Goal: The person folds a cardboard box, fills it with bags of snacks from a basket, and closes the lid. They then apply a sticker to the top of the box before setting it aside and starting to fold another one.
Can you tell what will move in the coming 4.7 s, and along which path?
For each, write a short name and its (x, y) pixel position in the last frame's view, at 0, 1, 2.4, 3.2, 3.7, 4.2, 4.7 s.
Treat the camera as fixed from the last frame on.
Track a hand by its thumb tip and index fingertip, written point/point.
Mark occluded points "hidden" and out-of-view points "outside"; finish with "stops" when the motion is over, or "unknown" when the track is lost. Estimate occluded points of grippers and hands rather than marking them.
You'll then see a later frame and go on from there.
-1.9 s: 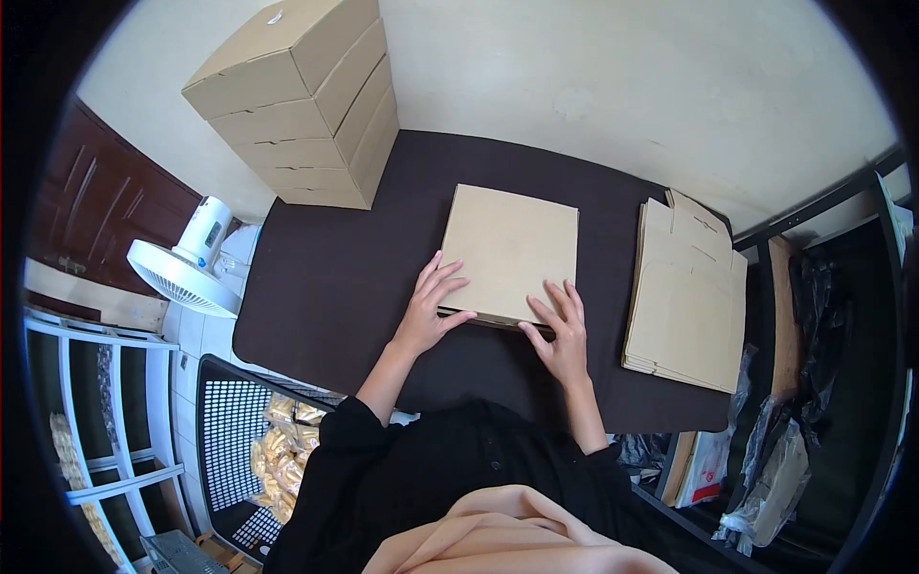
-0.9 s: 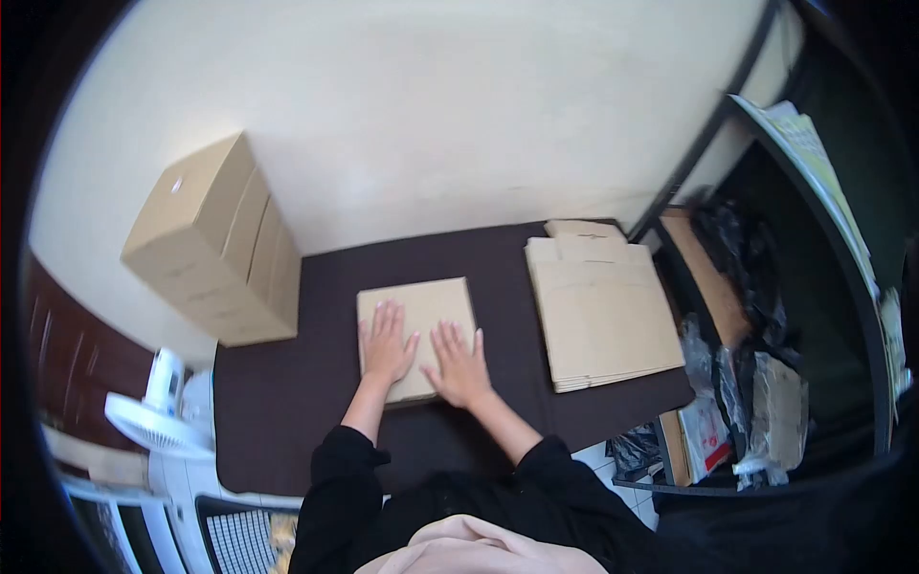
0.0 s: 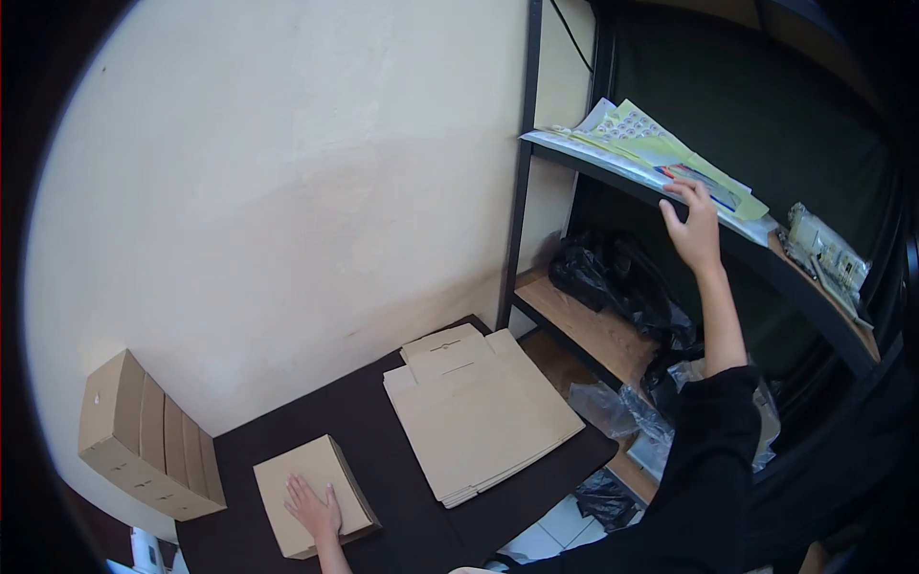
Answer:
round white sticker: hidden hidden hidden hidden (323, 424) (308, 492) (304, 494)
left hand: (329, 492)/(294, 478) (312, 511)/(288, 518) (311, 511)/(288, 517) (321, 512)/(293, 516) (319, 511)/(291, 503) (309, 520)/(281, 502) (311, 519)/(288, 496)
right hand: (668, 203)/(671, 190) (603, 128)/(597, 127) (596, 140)/(594, 143) (585, 108)/(588, 113) (324, 419)/(325, 417) (302, 489)/(307, 483) (305, 492)/(311, 486)

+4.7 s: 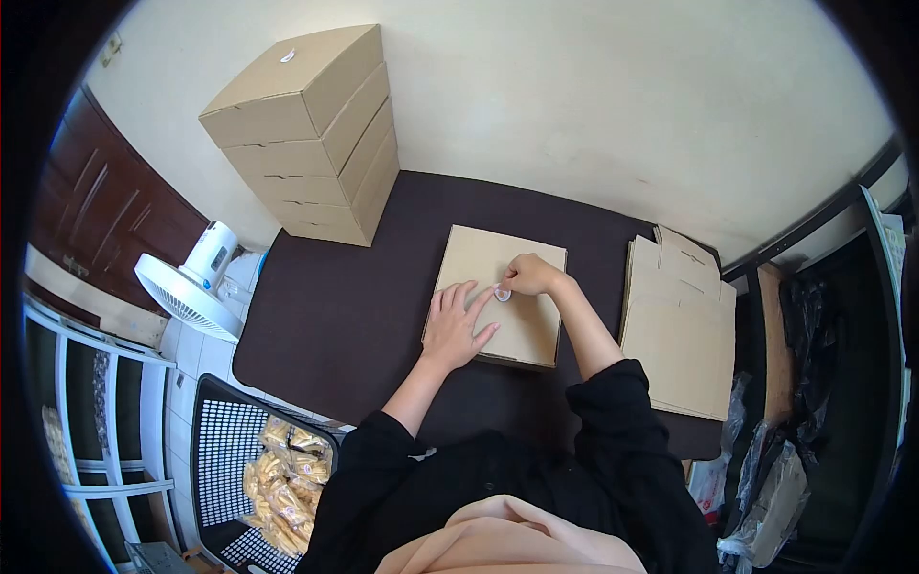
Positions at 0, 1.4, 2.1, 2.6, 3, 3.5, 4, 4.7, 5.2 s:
closed cardboard box: (500, 294) (500, 294) (500, 294) (498, 294) (436, 215) (429, 198) stops
round white sticker: (503, 293) (501, 293) (501, 293) (499, 293) (437, 203) (429, 190) stops
left hand: (496, 325)/(491, 286) (500, 335)/(500, 298) (498, 336)/(500, 302) (443, 362)/(421, 332) (401, 264)/(364, 250) (421, 249)/(377, 237) (370, 230)/(321, 218) (563, 432)/(553, 392) (622, 410)/(611, 377)
right hand: (499, 289)/(506, 287) (506, 302)/(546, 243) (502, 288)/(550, 243) (539, 349)/(552, 328) (467, 263)/(496, 230) (450, 245)/(486, 213) (467, 289)/(486, 248) (624, 393)/(658, 371) (716, 411)/(735, 410)

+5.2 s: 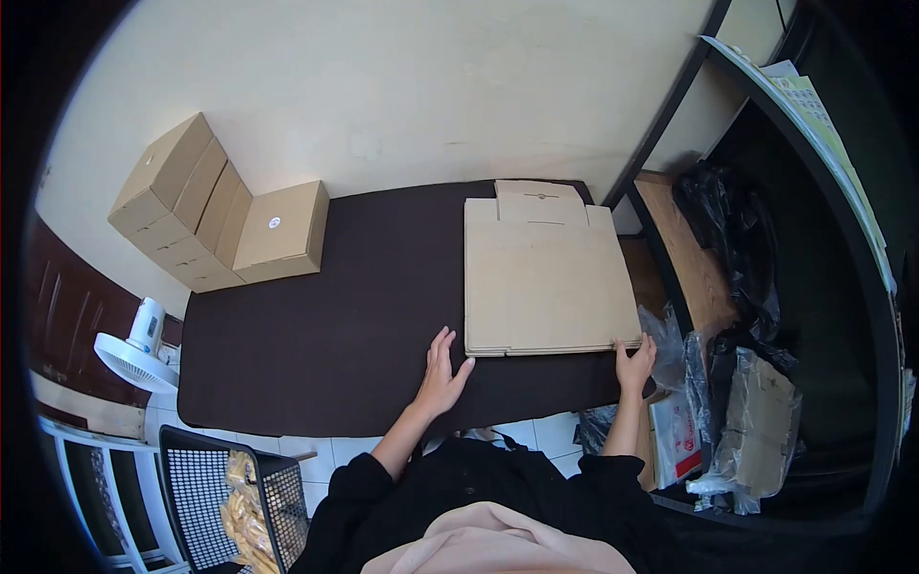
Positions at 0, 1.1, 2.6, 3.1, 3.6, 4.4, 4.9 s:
die-cut cardboard box blank: (549, 273) (543, 276) (355, 389) (296, 416) (289, 413) (384, 304) (379, 320)
left hand: (470, 363)/(450, 333) (480, 344)/(461, 321) (260, 433)/(239, 423) (311, 490)/(300, 486) (263, 500)/(252, 491) (262, 293)/(260, 279) (308, 400)/(279, 377)
right hand: (618, 340)/(645, 332) (632, 345)/(647, 336) (393, 470)/(400, 463) (299, 495)/(287, 482) (418, 326)/(424, 306) (418, 511)/(422, 488) (511, 410)/(512, 400)

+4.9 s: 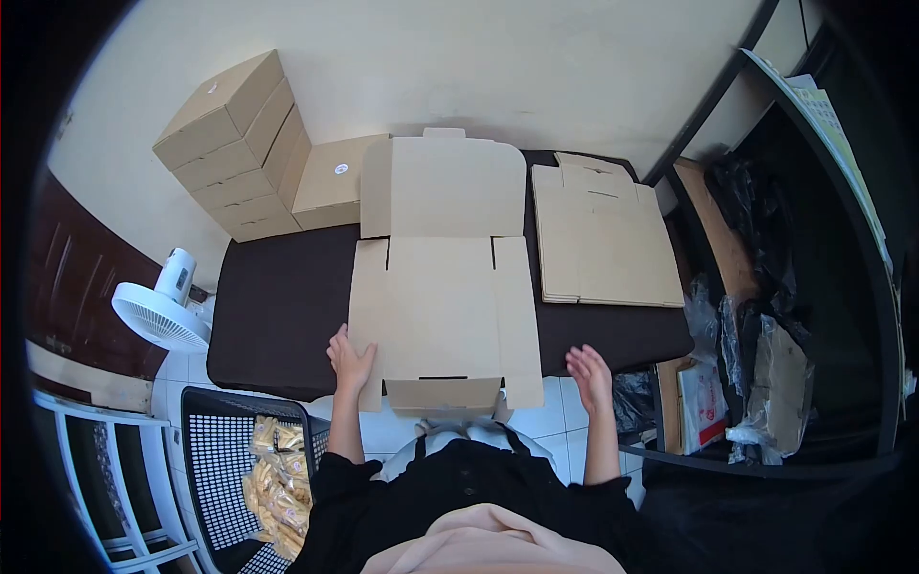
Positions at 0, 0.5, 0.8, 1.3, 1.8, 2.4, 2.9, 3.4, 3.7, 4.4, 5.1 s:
die-cut cardboard box blank: (442, 273) (449, 266) (458, 268) (463, 272) (462, 266) (461, 258) (461, 250) (461, 265) (461, 269) (461, 278) (462, 278)
left hand: (375, 348)/(341, 325) (380, 346)/(348, 326) (395, 350)/(373, 331) (401, 354)/(388, 331) (460, 336)/(438, 303) (463, 292)/(444, 260) (460, 275)/(442, 245) unknown
right hand: (585, 353)/(582, 346) (572, 274)/(570, 286) (599, 284)/(599, 288) (556, 336)/(572, 321) (474, 342)/(494, 305) (469, 288)/(489, 257) unknown

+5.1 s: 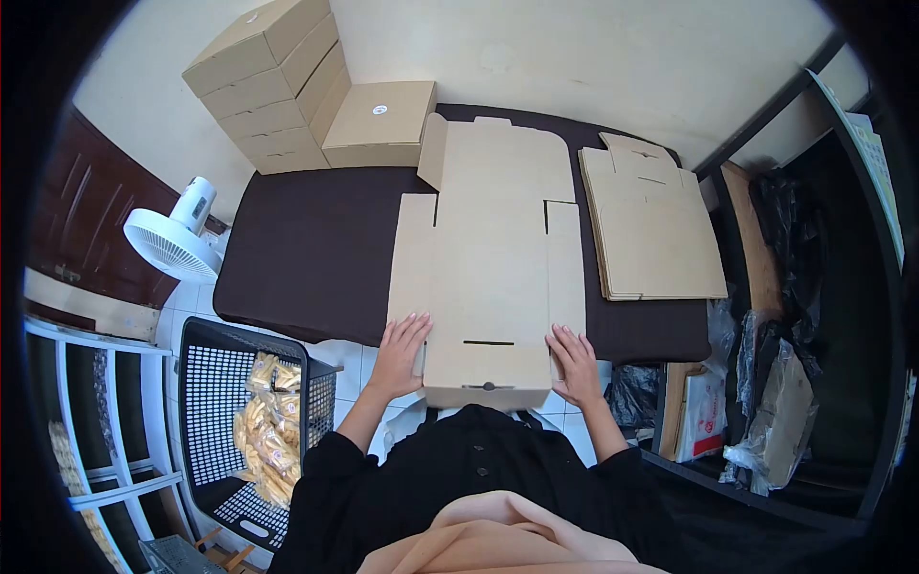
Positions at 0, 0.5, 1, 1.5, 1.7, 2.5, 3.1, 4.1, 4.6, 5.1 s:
die-cut cardboard box blank: (491, 237) (492, 232) (489, 229) (492, 219) (495, 215) (491, 210) (490, 207) (487, 232) stops
left hand: (430, 371)/(433, 324) (451, 322)/(421, 279) (443, 317)/(416, 278) (440, 225)/(412, 198) (449, 208)/(424, 180) (487, 200)/(465, 171) (431, 229)/(407, 199) (388, 350)/(394, 336) (429, 344)/(426, 337) (433, 342)/(447, 328)
right hand: (548, 374)/(550, 336) (529, 318)/(557, 286) (537, 307)/(565, 281) (520, 259)/(569, 219) (526, 219)/(574, 190) (497, 190)/(518, 163) (582, 207)/(588, 182) (557, 369)/(586, 348) (561, 365)/(573, 346) (558, 336)/(555, 320)

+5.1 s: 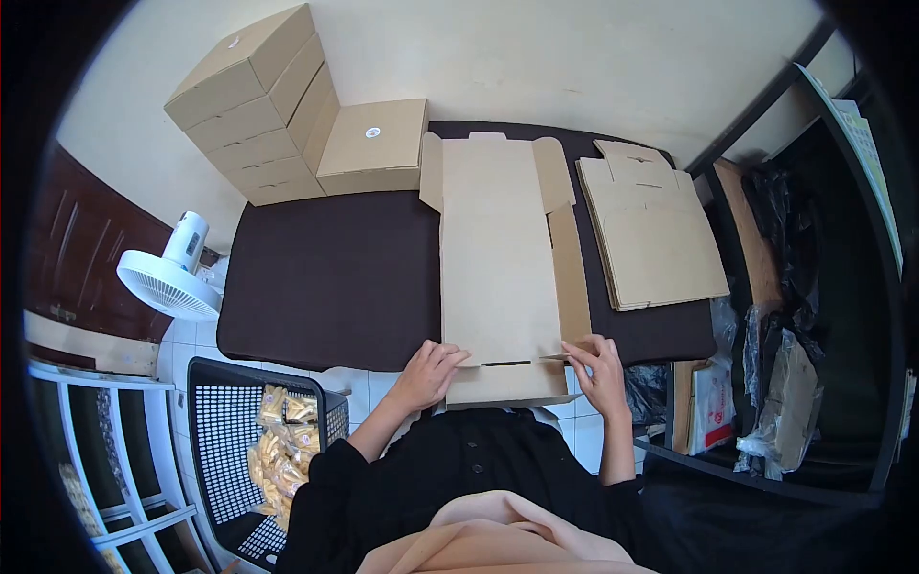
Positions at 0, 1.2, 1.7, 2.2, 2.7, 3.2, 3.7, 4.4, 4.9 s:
left hand: (452, 370)/(465, 356) (452, 372)/(450, 358) (443, 382)/(452, 361) (447, 389)/(457, 362) (455, 378)/(456, 361) (451, 389)/(460, 373) (451, 392)/(453, 382) (459, 364)/(452, 335) (463, 362)/(461, 325)
right hand: (576, 355)/(572, 340) (550, 413)/(557, 360) (572, 412)/(566, 404) (569, 413)/(565, 402) (611, 338)/(600, 337) (589, 351)/(592, 342) (583, 365)/(568, 352) (563, 356)/(565, 343) (558, 354)/(569, 313)

